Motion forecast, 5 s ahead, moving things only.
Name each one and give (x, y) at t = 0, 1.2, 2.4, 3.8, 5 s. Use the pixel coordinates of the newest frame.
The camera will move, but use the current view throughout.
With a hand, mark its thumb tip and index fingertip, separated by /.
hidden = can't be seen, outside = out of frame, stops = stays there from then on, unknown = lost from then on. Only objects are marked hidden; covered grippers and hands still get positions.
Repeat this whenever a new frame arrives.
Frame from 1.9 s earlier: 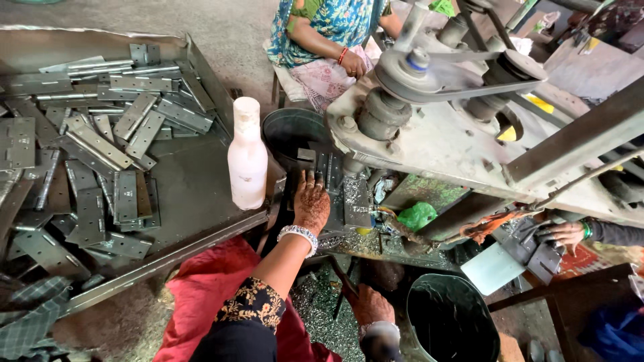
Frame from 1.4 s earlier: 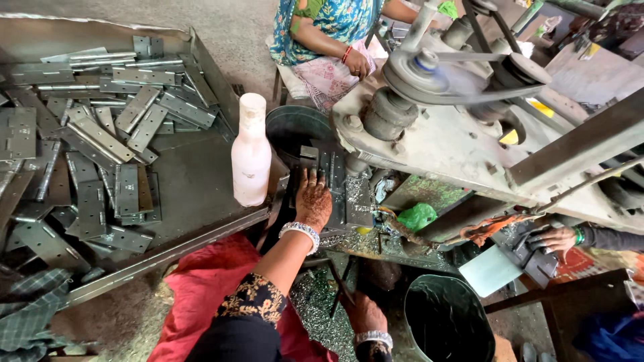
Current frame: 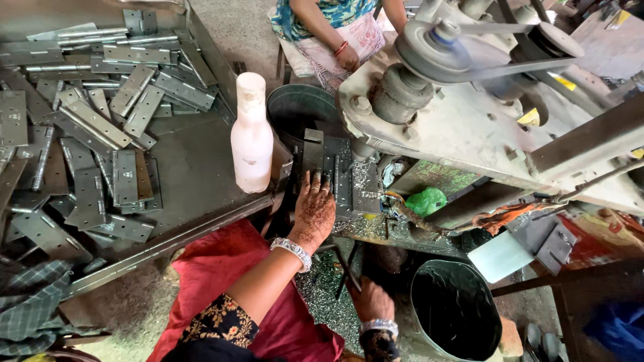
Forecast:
steel butt hinge with brownish tint: (327, 179) (277, 203) (186, 197) (183, 217) (183, 217)
metal drill press lever handle: (347, 269) hidden hidden (339, 251) (334, 277)
left hand: (331, 204)/(328, 190) (293, 223)/(293, 195) (191, 196)/(190, 199) (328, 214)/(317, 198) (330, 220)/(320, 208)
right hand: (347, 285)/(359, 291) (359, 272)/(366, 249) (372, 215)/(380, 213) (348, 261)/(361, 260) (334, 293)/(344, 295)

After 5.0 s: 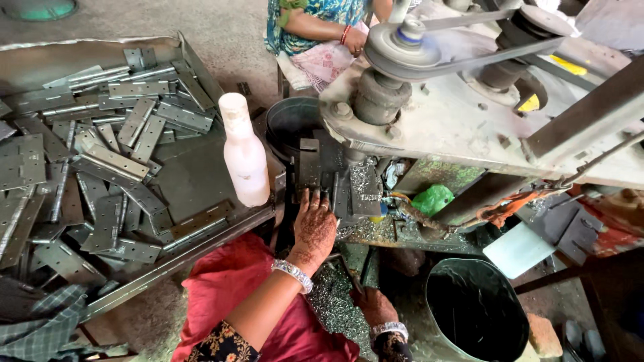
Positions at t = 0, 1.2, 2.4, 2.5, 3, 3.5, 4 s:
dark steel butt hinge: (327, 193) (327, 172) (326, 168) (326, 168) (323, 163) (330, 205) (319, 203)
metal drill press lever handle: (351, 276) (354, 262) (354, 266) (354, 264) (351, 276) (350, 258) (353, 257)
left hand: (337, 219)/(327, 208) (332, 195)/(328, 185) (328, 193)/(327, 183) (329, 190)/(327, 179) (330, 182)/(325, 170) (336, 211)/(339, 202) (335, 222)/(321, 202)
right hand: (352, 291)/(363, 293) (357, 280)/(369, 287) (355, 281)/(370, 286) (356, 279)/(372, 283) (351, 290)/(362, 292) (360, 254)/(371, 256) (359, 271)/(372, 265)

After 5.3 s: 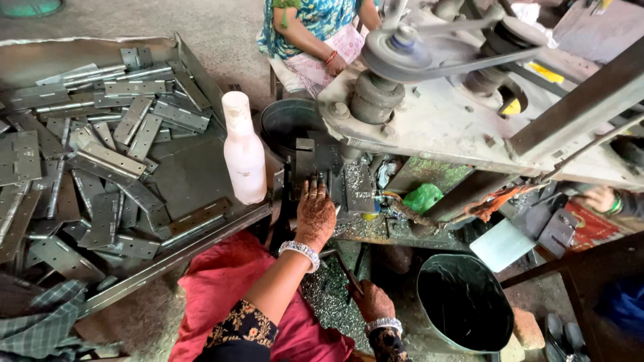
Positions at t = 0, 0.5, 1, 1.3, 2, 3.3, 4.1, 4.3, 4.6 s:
dark steel butt hinge: (323, 193) (323, 192) (322, 195) (325, 193) (322, 192) (325, 187) (323, 177) stops
left hand: (335, 207)/(324, 194) (336, 209)/(325, 193) (335, 213)/(323, 197) (338, 212)/(325, 198) (335, 212)/(323, 197) (331, 209)/(325, 197) (329, 198)/(325, 189) stops
right hand: (346, 291)/(359, 296) (352, 283)/(365, 287) (352, 279)/(366, 286) (349, 286)/(360, 293) (347, 286)/(359, 293) (350, 286)/(365, 291) (353, 279)/(369, 284) (350, 291)/(361, 298) (351, 286)/(364, 292)

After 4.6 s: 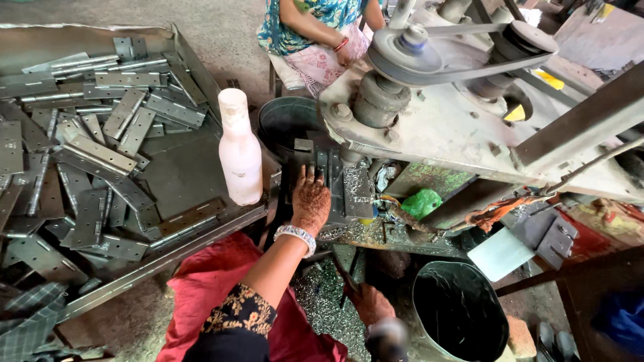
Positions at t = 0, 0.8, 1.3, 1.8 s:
left hand: (327, 192)/(322, 187) (327, 183)/(322, 173) (327, 184)/(323, 172) (321, 208)/(320, 190)
right hand: (347, 287)/(360, 293) (348, 284)/(362, 291) (354, 281)/(367, 289) (349, 301)/(359, 301)

